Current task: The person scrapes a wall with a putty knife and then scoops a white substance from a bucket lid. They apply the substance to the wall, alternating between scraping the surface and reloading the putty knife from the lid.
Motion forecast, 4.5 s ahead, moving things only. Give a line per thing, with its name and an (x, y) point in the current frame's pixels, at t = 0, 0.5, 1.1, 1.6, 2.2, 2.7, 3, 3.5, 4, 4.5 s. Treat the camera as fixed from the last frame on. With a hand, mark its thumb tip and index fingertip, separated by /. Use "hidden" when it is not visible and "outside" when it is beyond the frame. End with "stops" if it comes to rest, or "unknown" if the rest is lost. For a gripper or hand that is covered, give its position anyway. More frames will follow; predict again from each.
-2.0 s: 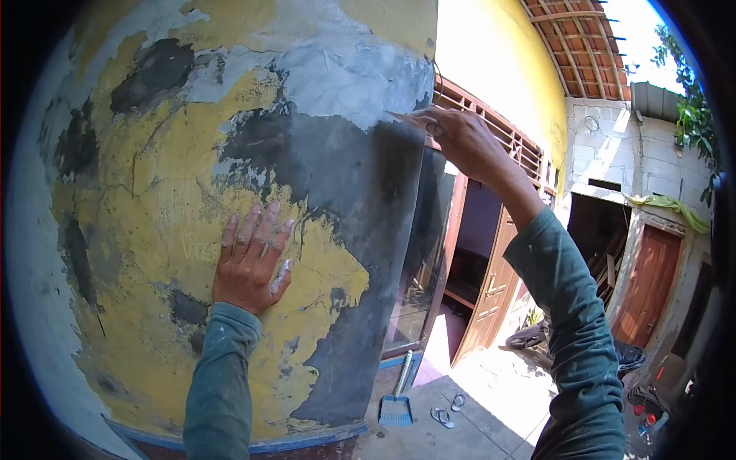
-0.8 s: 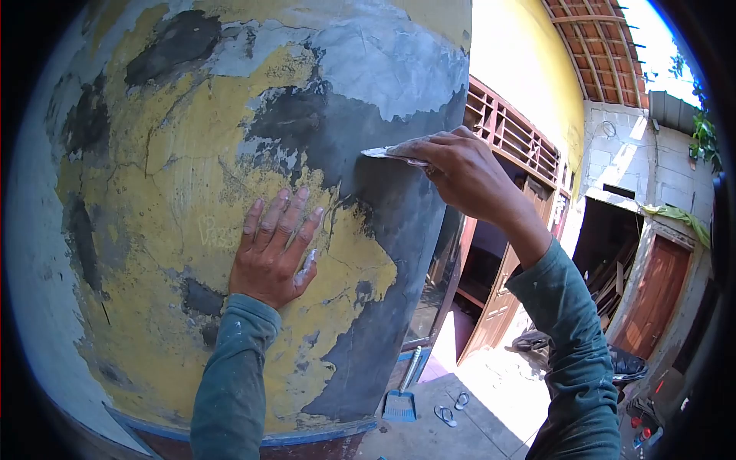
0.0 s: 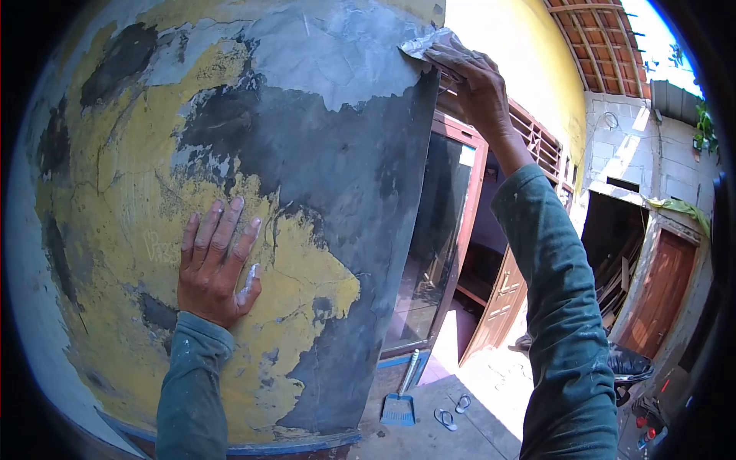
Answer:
red putty knife: (428, 46) (471, 38) (402, 112) (429, 50) (414, 47) (432, 40) (457, 17) (405, 73) (381, 231) (350, 260)
left hand: (244, 268)/(253, 221) (245, 270)/(253, 220) (244, 268)/(252, 222) (244, 270)/(251, 222) (246, 268)/(252, 221) (245, 270)/(251, 222) (249, 268)/(255, 224) (247, 268)/(253, 223) (240, 285)/(248, 243) (227, 321)/(233, 287)
right hand: (462, 72)/(448, 56) (494, 58)/(483, 39) (441, 120)/(417, 108) (460, 78)/(439, 56) (446, 61)/(430, 48) (454, 59)/(445, 46) (483, 30)/(464, 11) (442, 90)/(416, 75) (402, 267)/(383, 239) (358, 295)/(342, 267)

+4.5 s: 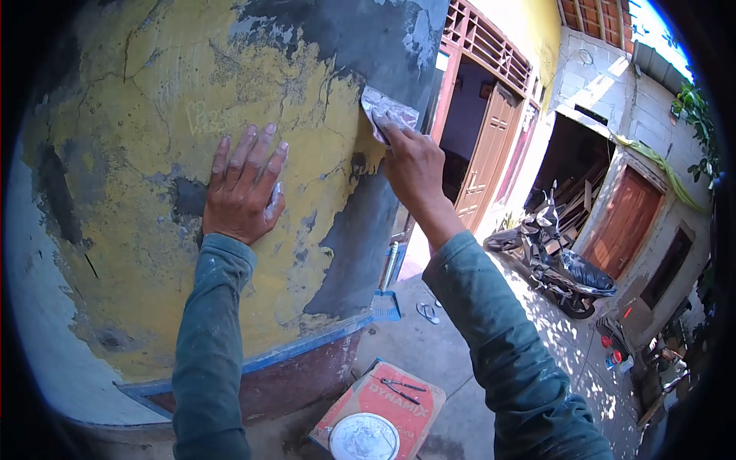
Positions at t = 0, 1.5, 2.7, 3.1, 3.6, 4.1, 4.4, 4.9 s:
red putty knife: (389, 116) (384, 434) (390, 443) (397, 373) (476, 90) (444, 60) (426, 38) outside
left hand: (270, 188)/(285, 146) (337, 455)/(327, 453) outside/(336, 459) (270, 309)/(264, 306) (253, 113)/(276, 65) (256, 118)/(275, 70) (254, 117)/(273, 69) (220, 107)/(229, 57)
right hand: (395, 146)/(383, 122) (388, 440)/(390, 433) (393, 439)/(389, 434) (408, 373)/(403, 364) (482, 85)/(472, 84) (450, 51)/(450, 53) (433, 23)/(434, 29) outside

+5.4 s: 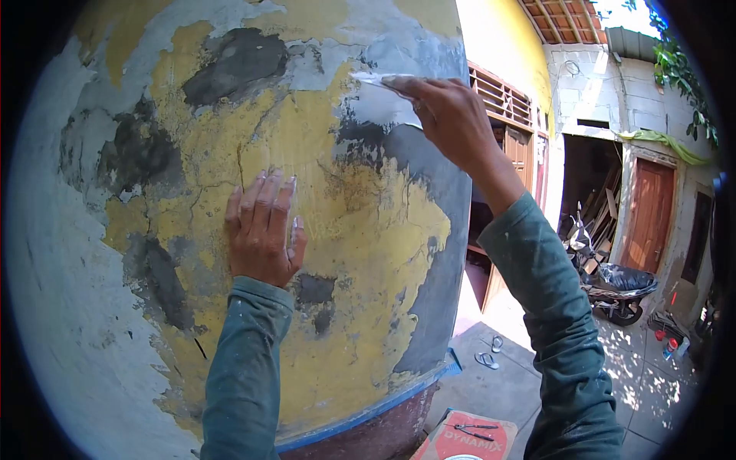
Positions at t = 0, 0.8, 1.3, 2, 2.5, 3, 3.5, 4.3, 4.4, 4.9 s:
red putty knife: (379, 80) (459, 109) (474, 154) (473, 111) (464, 48) (463, 111) (470, 176) (476, 198) (470, 193) (479, 182)
right hand: (418, 95)/(395, 84) (476, 116)/(462, 114) (492, 164)/(481, 155) (484, 129)/(472, 115) (487, 57)/(469, 43) (484, 122)/(474, 114) (485, 194)/(475, 180) (482, 202)/(479, 200) (471, 204)/(472, 201) (483, 191)/(482, 188)

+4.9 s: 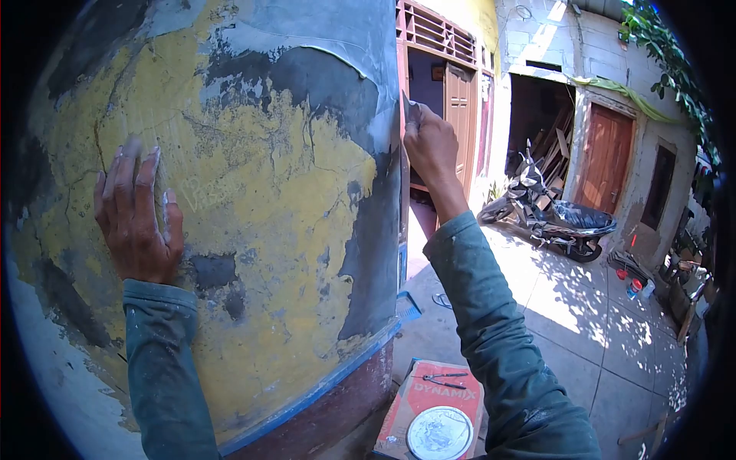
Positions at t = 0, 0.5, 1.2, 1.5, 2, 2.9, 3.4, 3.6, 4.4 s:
red putty knife: (408, 110) (383, 109) (414, 79) (413, 101) (442, 122) (353, 56) (391, 166) (387, 205) (380, 116)
right hand: (414, 121)/(413, 118) (383, 129)/(385, 125) (426, 88)/(420, 78) (426, 114)/(416, 100) (449, 128)/(440, 116) (393, 67)/(374, 51) (404, 192)/(394, 175) (404, 221)/(394, 204) (385, 136)/(383, 125)

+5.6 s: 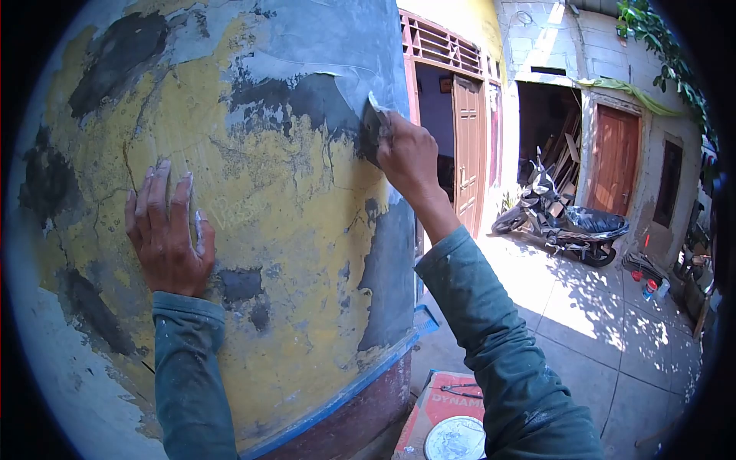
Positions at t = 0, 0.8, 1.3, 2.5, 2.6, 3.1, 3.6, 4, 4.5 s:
red putty knife: (378, 114) (239, 85) (364, 21) (302, 84) (323, 104) (385, 185) (431, 198) (357, 197) (358, 162)
right hand: (387, 133)/(384, 124) (265, 114)/(258, 90) outside/(369, 8) (337, 84)/(306, 80) (360, 112)/(328, 106) (392, 208)/(378, 191) (436, 195)/(429, 190) (372, 212)/(369, 198) (365, 176)/(362, 163)

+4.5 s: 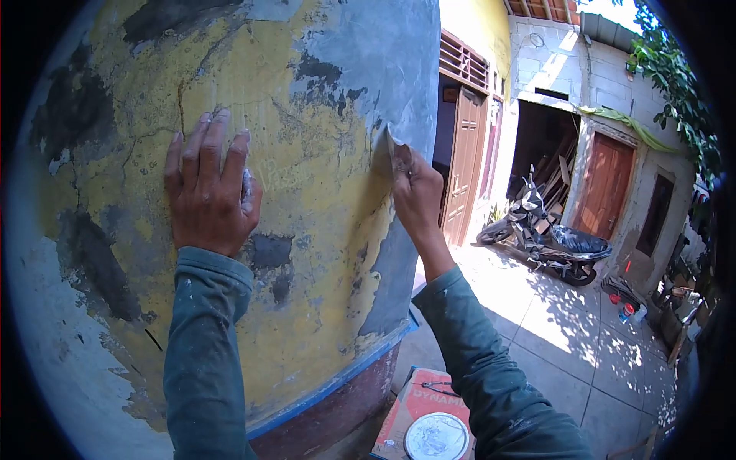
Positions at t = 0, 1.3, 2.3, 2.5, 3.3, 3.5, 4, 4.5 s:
red putty knife: (398, 151) (401, 55) (404, 94) (312, 69) (377, 96) (394, 161) (370, 139) (430, 142)
right hand: (403, 164)/(400, 152) (405, 61)/(405, 56) (403, 98)/(404, 91) (321, 108)/(322, 80) (409, 116)/(384, 106) (414, 186)/(394, 173) (370, 170)/(364, 138) (434, 143)/(429, 140)

